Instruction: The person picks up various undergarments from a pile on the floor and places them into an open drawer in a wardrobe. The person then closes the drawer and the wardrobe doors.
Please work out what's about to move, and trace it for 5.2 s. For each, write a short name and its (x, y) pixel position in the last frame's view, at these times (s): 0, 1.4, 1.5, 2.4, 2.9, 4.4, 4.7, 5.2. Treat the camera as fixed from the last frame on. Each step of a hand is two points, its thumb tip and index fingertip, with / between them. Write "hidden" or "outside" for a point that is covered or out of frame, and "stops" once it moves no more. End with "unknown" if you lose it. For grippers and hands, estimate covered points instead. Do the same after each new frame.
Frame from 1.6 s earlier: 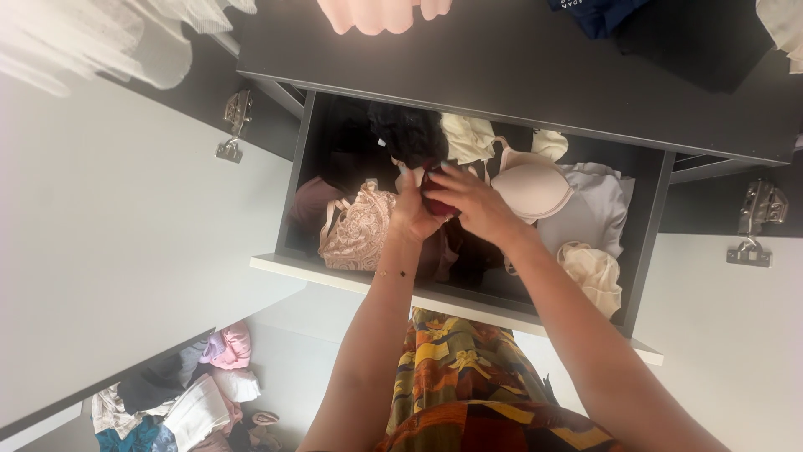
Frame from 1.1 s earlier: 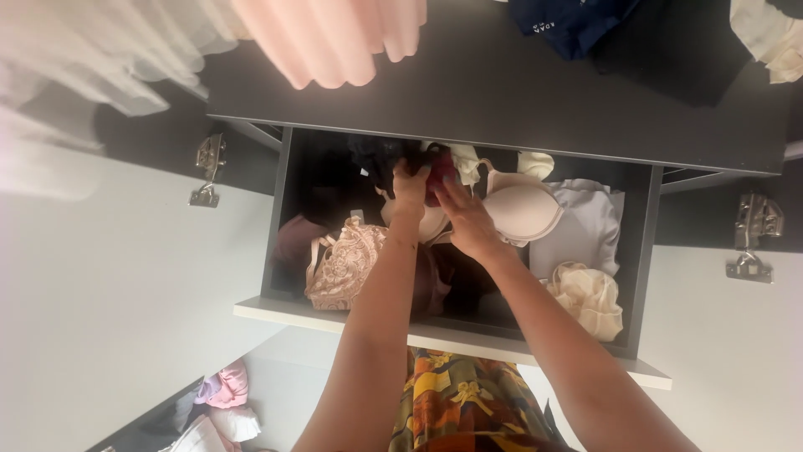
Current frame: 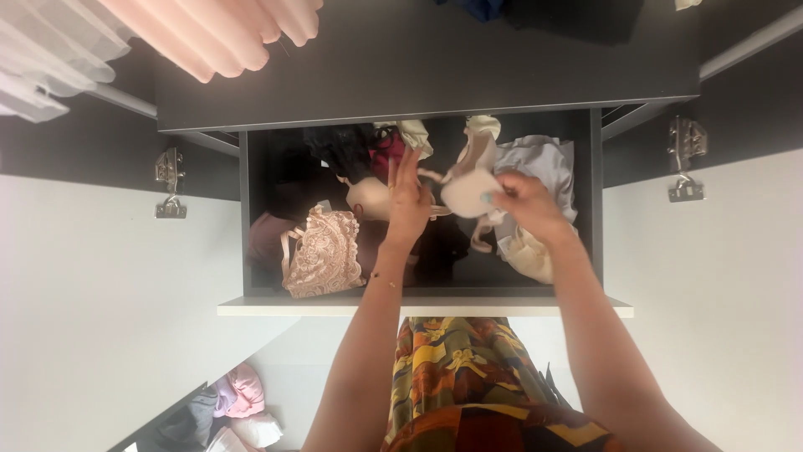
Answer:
pale beige padded bra: (473, 188) (478, 202) (473, 198) (476, 210) (461, 235) (429, 178) stops
dark drawer with white front: (424, 236) (424, 236) (424, 236) (424, 236) (424, 236) (424, 236) (424, 236) (410, 253)
left hand: (425, 186)/(419, 147) (476, 211)/(469, 190) (474, 198)/(465, 186) (475, 218)/(469, 216) (455, 235)/(438, 222) (417, 268)/(383, 232) (379, 262)/(344, 236) (368, 339)/(341, 302)
right hand: (489, 197)/(484, 187) (496, 162)/(498, 156) (490, 164)/(500, 151) (462, 226)/(477, 180) (494, 217)/(500, 191) (436, 304)/(427, 265) (423, 308)/(402, 280) (432, 307)/(417, 284)

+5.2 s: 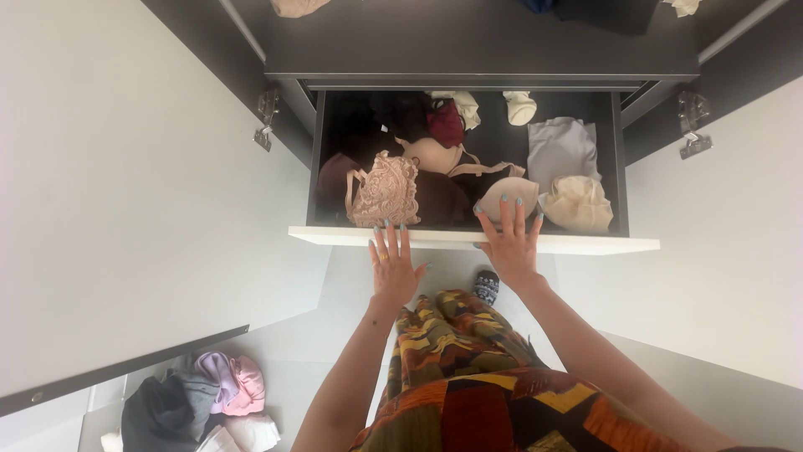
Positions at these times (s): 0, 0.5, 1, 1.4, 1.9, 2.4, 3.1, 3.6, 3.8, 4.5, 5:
pink lace bra: (384, 192) (384, 192) (384, 192) (384, 192) (384, 192) (387, 122) (387, 136) (392, 125) (389, 123) (396, 91) (396, 91)
dark drawer with white front: (469, 188) (467, 180) (473, 133) (474, 124) (476, 116) (472, 125) (464, 122) (464, 122) (464, 122) (468, 118) (468, 114)
left hand: (426, 265)/(404, 229) (421, 257)/(404, 207) (427, 196)/(418, 153) (438, 188)/(425, 142) (427, 171)/(421, 132) (412, 190)/(421, 157) (382, 149)/(354, 137) (385, 125)/(359, 114) (380, 122)/(359, 109) (409, 132)/(391, 106) (430, 139)/(411, 103)
right hand: (483, 241)/(478, 210) (463, 251)/(465, 218) (468, 194)/(467, 158) (472, 182)/(466, 144) (459, 153)/(453, 125) (367, 140)/(350, 117) (358, 132)/(349, 114) (371, 140)/(366, 126) (398, 144)/(388, 124) (425, 127)/(422, 104) (448, 131)/(455, 93)

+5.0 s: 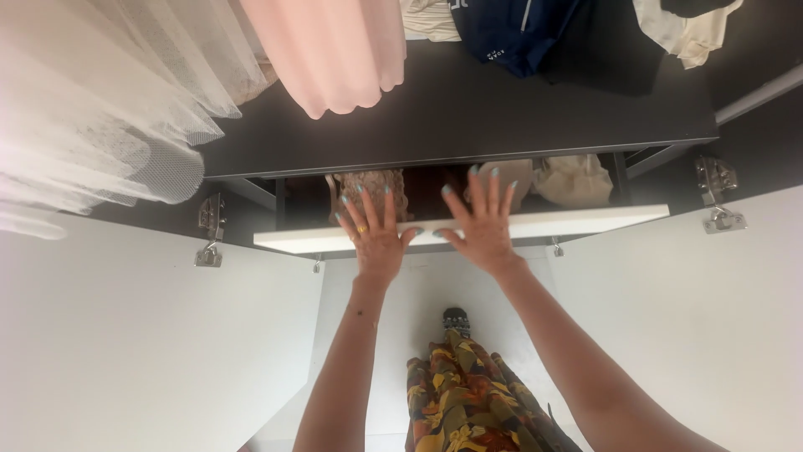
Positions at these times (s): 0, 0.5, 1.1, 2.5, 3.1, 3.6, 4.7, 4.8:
dark drawer with white front: (459, 211) (453, 192) (451, 183) (542, 188) stops
white wardrobe door with black handle: (144, 339) (144, 339) (144, 339) (144, 339) (144, 339) (144, 339) outside outside
left hand: (415, 230)/(389, 193) (413, 190)/(417, 148) (416, 166)/(439, 147) (452, 295)/(415, 255) outside unknown
right hand: (437, 227)/(440, 187) (449, 189)/(460, 144) (446, 169)/(454, 143) (459, 283)/(478, 239) outside outside unknown

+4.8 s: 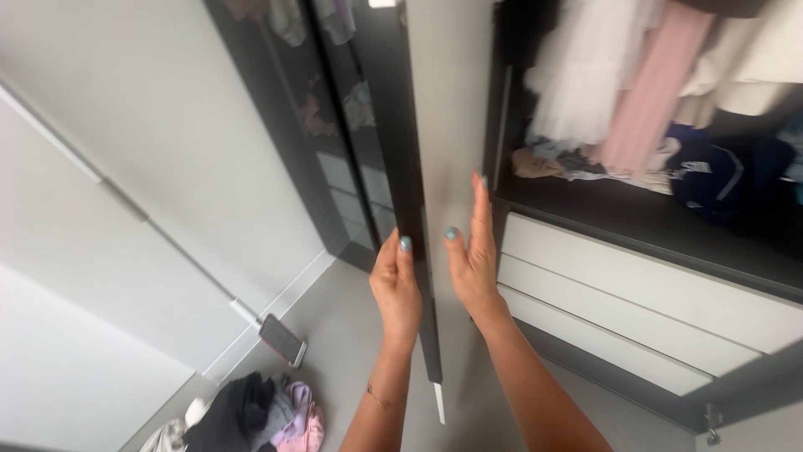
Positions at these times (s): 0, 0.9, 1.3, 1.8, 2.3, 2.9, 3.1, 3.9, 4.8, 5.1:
white wardrobe door with black handle: (433, 157) (571, 117) (563, 98) (561, 165) stops
plain white wardrobe door: (765, 429) (765, 429) (765, 429) (765, 429) (765, 429) hidden hidden outside outside outside
left hand: (406, 236)/(409, 215) (701, 213)/(684, 209) (730, 180)/(718, 179) outside/(799, 156) outside unknown
right hand: (451, 225)/(482, 178) (734, 236)/outside outside outside unknown

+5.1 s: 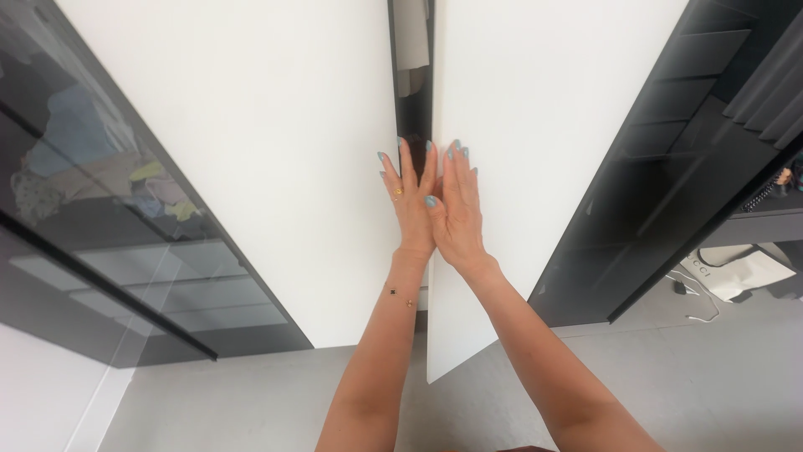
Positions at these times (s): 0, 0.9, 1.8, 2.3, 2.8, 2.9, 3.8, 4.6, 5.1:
white wardrobe door with black handle: (282, 151) (282, 151) (282, 151) (268, 108) (277, 110) (276, 116) (276, 99) stops
plain white wardrobe door: (527, 151) (503, 131) (508, 104) (516, 83) (518, 84) (512, 90) (503, 99) stops
left hand: (445, 182)/(434, 144) (411, 133)/(391, 99) (406, 120)/(391, 87) (400, 98)/(393, 89) (403, 98)/(397, 95) (401, 103)/(395, 101) (408, 121)/(394, 87) (401, 122)/(392, 85) (390, 154)/(380, 126)
right hand: (427, 198)/(445, 154) (400, 158)/(412, 121) (392, 138)/(407, 107) (400, 121)/(407, 85) (389, 117)/(395, 75) (391, 119)/(399, 75) (398, 114)/(403, 81) (394, 117)/(399, 83) (421, 130)/(431, 85)

